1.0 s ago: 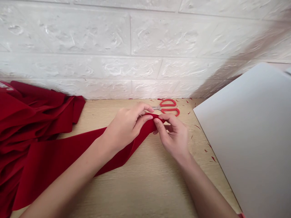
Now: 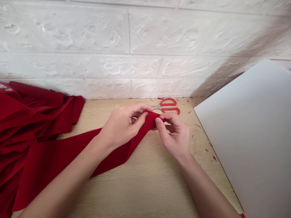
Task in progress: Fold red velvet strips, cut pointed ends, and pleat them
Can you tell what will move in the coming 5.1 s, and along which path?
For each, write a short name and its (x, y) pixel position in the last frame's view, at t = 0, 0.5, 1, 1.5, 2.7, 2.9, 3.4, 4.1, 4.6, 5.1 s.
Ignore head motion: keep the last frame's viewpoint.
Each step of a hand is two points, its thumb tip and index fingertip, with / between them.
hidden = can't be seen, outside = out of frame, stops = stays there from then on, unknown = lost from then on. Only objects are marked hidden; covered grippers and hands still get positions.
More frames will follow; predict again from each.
left hand: (148, 115)/(154, 113) (142, 117)/(153, 109) (147, 112)/(151, 116) (148, 113)/(154, 113) (149, 118)/(149, 117) (150, 117)/(148, 115) (150, 120)/(148, 114) (155, 120)/(155, 116) (151, 116)/(152, 115) (147, 114)/(150, 111)
right hand: (156, 119)/(157, 121) (158, 119)/(156, 119) (158, 119)/(158, 119) (160, 117)/(160, 119) (159, 120)/(160, 126) (159, 120)/(160, 126) (157, 118)/(161, 124) (157, 118)/(162, 127) (160, 118)/(162, 124) (159, 115)/(160, 114)

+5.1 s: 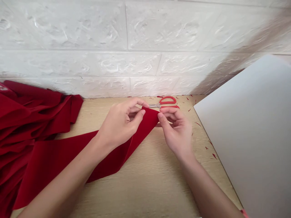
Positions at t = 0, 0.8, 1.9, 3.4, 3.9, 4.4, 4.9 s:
red velvet strip: (83, 144) (79, 146) (75, 148) (109, 139) (98, 142) (105, 138) (105, 140)
left hand: (146, 112)/(149, 109) (146, 114)/(148, 117) (141, 113)/(145, 118) (111, 131)/(97, 133) (67, 146)/(70, 145) unknown
right hand: (158, 113)/(160, 112) (151, 117)/(151, 113) (151, 117)/(163, 128) (162, 105)/(169, 122) (163, 108)/(165, 121) (160, 111)/(163, 120) (159, 114)/(164, 121)

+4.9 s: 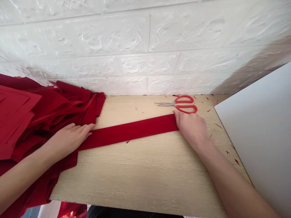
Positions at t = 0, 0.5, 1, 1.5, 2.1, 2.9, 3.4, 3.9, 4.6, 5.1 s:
left hand: (88, 131)/(93, 132) (174, 150)/(165, 125) (177, 143)/(165, 121) (110, 123)/(110, 111) (103, 121)/(104, 112) (104, 122)/(101, 125) (101, 124)/(104, 122) (113, 136)/(113, 140) (154, 141)/(150, 122) (114, 131)/(114, 117)

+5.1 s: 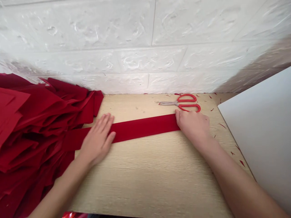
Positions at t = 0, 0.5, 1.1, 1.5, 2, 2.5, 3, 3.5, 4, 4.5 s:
red velvet strip: (125, 131) (127, 131) (127, 130) (127, 130) (129, 130) (128, 130) (138, 127) (119, 130) (105, 138) (107, 144)
left hand: (113, 133)/(113, 117) (100, 127)/(102, 120) (97, 123)/(96, 122) (96, 122)/(96, 123) (94, 121)/(95, 123) (91, 122)/(91, 121) (132, 123)/(134, 119) (156, 127)/(154, 126) (155, 112)/(153, 114) (153, 121)/(151, 110)
right hand: (178, 111)/(182, 119) (179, 112)/(182, 119) (179, 112)/(182, 120) (179, 112)/(180, 119) (181, 111)/(185, 113) (183, 111)/(185, 113) (182, 111)/(184, 113) (184, 109)/(185, 114) (186, 109)/(178, 116) (174, 107)/(173, 115)

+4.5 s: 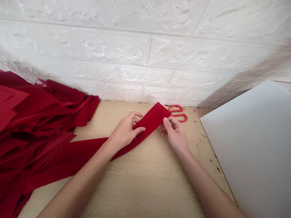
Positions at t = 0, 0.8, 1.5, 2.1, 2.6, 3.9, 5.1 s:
red velvet strip: (99, 147) (100, 147) (100, 148) (102, 148) (95, 150) hidden (112, 151)
red-handled scissors: (172, 113) (172, 113) (172, 113) (172, 113) (174, 118) (155, 132) (154, 132)
left hand: (145, 128)/(143, 118) (160, 114)/(158, 106) (160, 114)/(155, 109) (160, 117)/(163, 118) (155, 110)/(151, 119) unknown
right hand: (163, 117)/(162, 123) (165, 121)/(162, 121) (169, 118)/(165, 120) (181, 116)/(172, 111) (175, 122)/(180, 124) (149, 137)/(150, 138) (144, 139)/(153, 140)

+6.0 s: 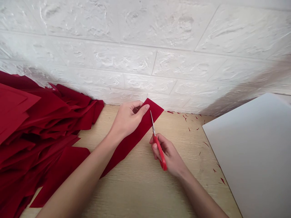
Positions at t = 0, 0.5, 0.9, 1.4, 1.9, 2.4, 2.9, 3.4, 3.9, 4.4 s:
red-handled scissors: (156, 138) (155, 138) (155, 138) (154, 138) (153, 137) (155, 135) (155, 134) stops
left hand: (149, 105)/(147, 115) (149, 105)/(148, 114) (150, 106)/(148, 116) (148, 105)/(144, 109) (148, 106)/(144, 110) (150, 108)/(145, 112) (152, 109)/(146, 113) (152, 110)/(147, 115) (153, 111)/(148, 115) (153, 111)/(150, 115)
right hand: (147, 144)/(153, 148) (147, 144)/(154, 149) (149, 142)/(153, 149) (149, 140)/(153, 150) (148, 139)/(151, 148) (150, 137)/(152, 147) (151, 136)/(152, 146) stops

